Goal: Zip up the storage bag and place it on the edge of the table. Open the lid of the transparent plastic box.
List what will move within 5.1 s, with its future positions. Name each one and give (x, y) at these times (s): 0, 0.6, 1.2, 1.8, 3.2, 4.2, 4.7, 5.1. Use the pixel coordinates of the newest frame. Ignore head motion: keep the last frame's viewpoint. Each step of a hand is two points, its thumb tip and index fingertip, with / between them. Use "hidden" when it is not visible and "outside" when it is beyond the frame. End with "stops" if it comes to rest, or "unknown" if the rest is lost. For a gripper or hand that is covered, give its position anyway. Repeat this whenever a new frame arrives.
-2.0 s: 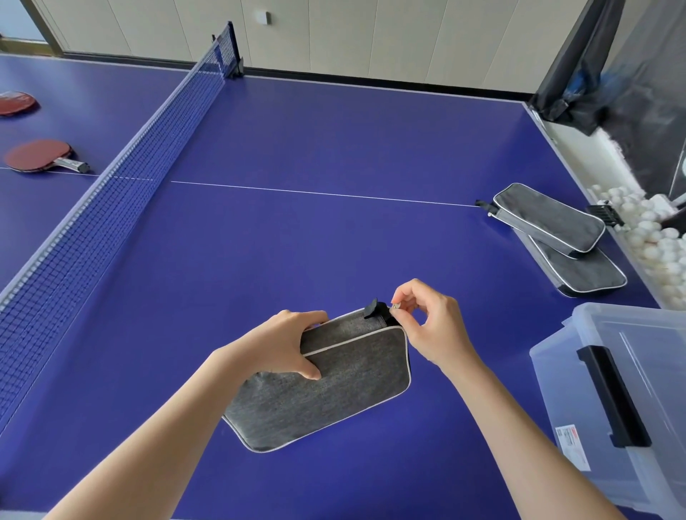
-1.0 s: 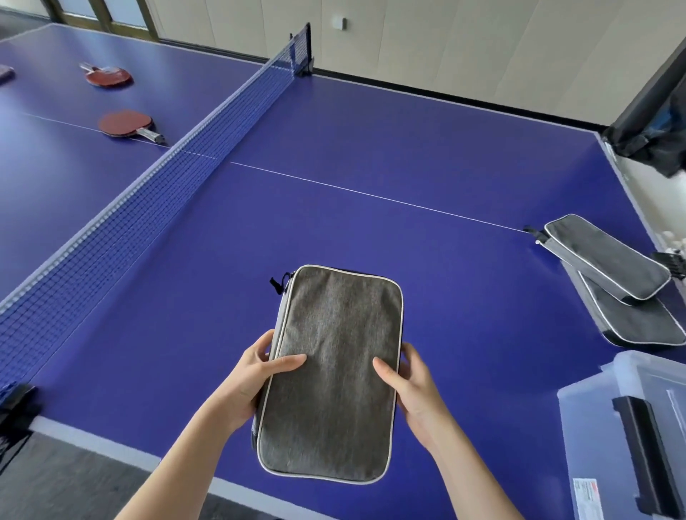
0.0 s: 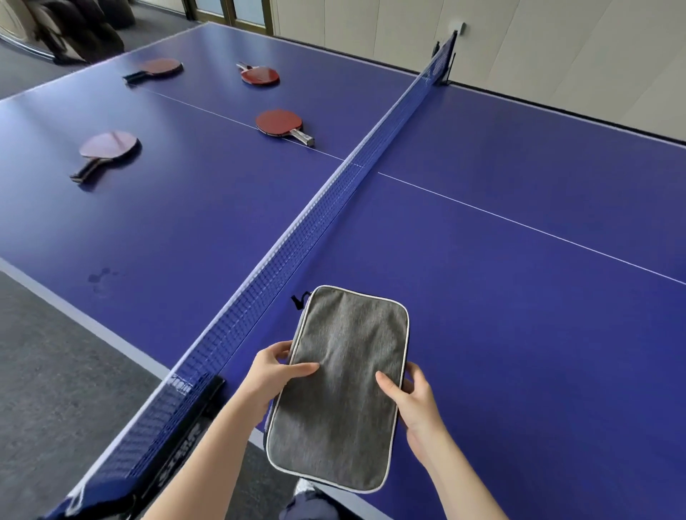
gray zippered storage bag with white piping: (339, 386) (309, 361) (310, 360) (414, 353) stops
left hand: (316, 364)/(305, 345) (297, 341)/(288, 328) (295, 339)/(279, 323) (359, 363)/(360, 326) outside outside outside outside
right hand: (371, 374)/(386, 361) (340, 358)/(352, 355) (341, 360)/(356, 360) (409, 392)/(434, 374) outside outside outside outside

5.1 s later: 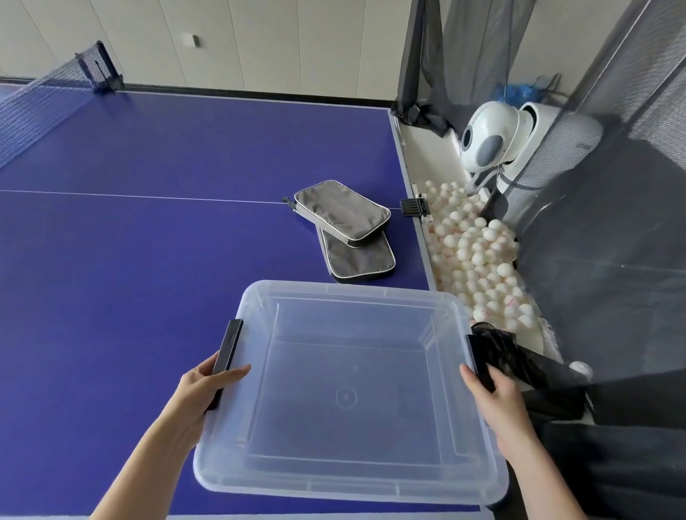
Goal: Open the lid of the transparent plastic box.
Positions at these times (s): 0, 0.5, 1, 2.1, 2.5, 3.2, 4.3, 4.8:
transparent plastic box lid: (349, 384) (350, 385) (350, 385) (342, 356) (307, 323) (170, 252) (190, 236) (195, 243)
left hand: (251, 373)/(248, 349) (244, 374)/(247, 358) (235, 364)/(235, 351) (232, 355)/(229, 334) (187, 337)/(182, 324) (60, 255)/(57, 252) (129, 243)/(124, 242) (137, 249)/(130, 244)
right hand: (461, 366)/(461, 357) (470, 367)/(467, 375) (475, 372)/(480, 351) (452, 352)/(458, 342) (412, 308)/(431, 310) (275, 245)/(289, 241) (254, 241)/(265, 245) (255, 248)/(273, 246)

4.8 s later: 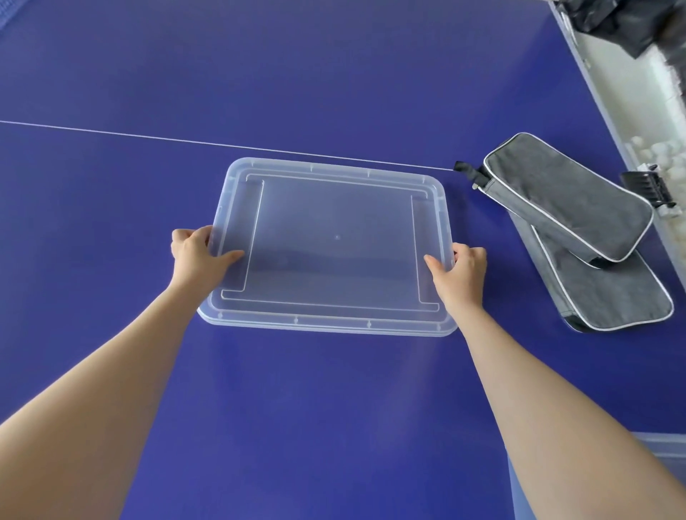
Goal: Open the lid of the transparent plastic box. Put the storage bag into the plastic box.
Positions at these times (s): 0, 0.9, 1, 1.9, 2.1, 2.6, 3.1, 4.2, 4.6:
left hand: (239, 250)/(223, 239) (215, 355)/(192, 300) (206, 384)/(183, 324) outside outside outside outside outside outside
right hand: (428, 256)/(451, 251) (396, 336)/(423, 287) (380, 362)/(405, 309) outside outside outside outside outside outside

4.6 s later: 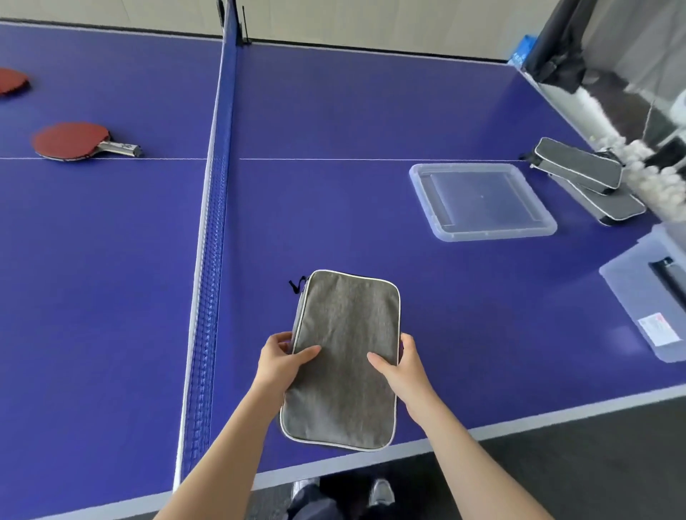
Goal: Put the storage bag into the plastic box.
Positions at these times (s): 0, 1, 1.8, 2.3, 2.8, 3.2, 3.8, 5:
gray zippered storage bag with white piping: (343, 359) outside outside outside outside outside outside (663, 306)
left hand: (320, 348)/(298, 337) outside outside outside outside outside outside (662, 307)/(630, 297)
right hand: (368, 354)/(388, 338) outside outside outside outside outside outside outside

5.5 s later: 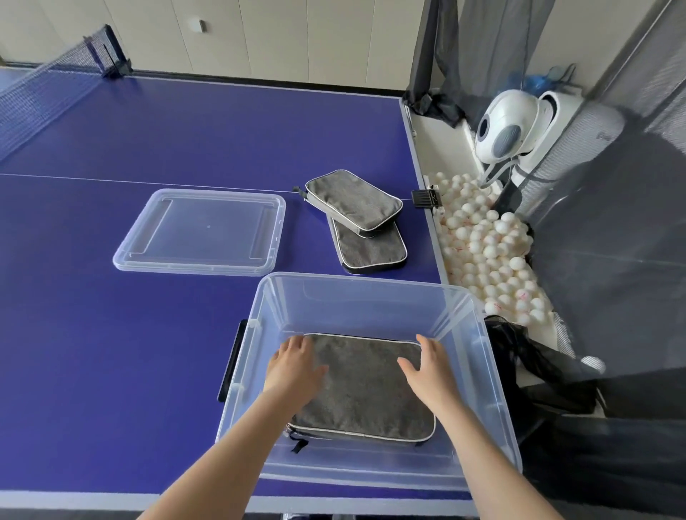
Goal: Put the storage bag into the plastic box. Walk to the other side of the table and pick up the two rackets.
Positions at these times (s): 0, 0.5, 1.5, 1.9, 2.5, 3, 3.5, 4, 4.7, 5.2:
left hand: (322, 356)/(309, 329) (201, 347)/(172, 324) outside outside outside outside outside outside outside outside
right hand: (400, 352)/(418, 331) (281, 322)/(291, 289) outside outside outside outside outside outside outside outside

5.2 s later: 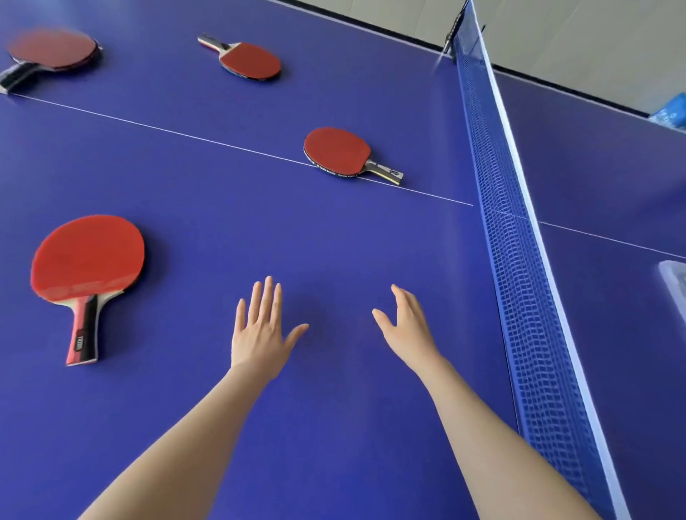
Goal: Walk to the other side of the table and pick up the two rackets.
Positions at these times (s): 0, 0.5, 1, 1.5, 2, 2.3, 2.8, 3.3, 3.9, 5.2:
dark red paddle with gray handle: (344, 153) (344, 153) (341, 156) (345, 167) (301, 239) (275, 276) (254, 312) (249, 374) (277, 372) (318, 401)
bright red paddle with red-and-black handle: (88, 267) (88, 267) (88, 267) (88, 267) (88, 267) (89, 266) (97, 281) (169, 367) (237, 376) (269, 404)
left hand: (302, 319)/(272, 278) (297, 296)/(268, 270) (297, 296)/(267, 268) (297, 293)/(268, 265) (138, 330)/(101, 312) (101, 332)/(73, 336) (102, 357)/(87, 368) (163, 471)/(138, 486) (238, 459)/(220, 483) (257, 508)/(247, 506)
right hand: (377, 304)/(395, 279) (381, 197)/(399, 181) (380, 183)/(391, 174) (375, 206)/(387, 206) (318, 305)/(332, 308) (287, 348)/(302, 355) (258, 394)/(272, 402) (232, 458)/(251, 462) (266, 460)/(239, 472) (307, 398)/(332, 381)

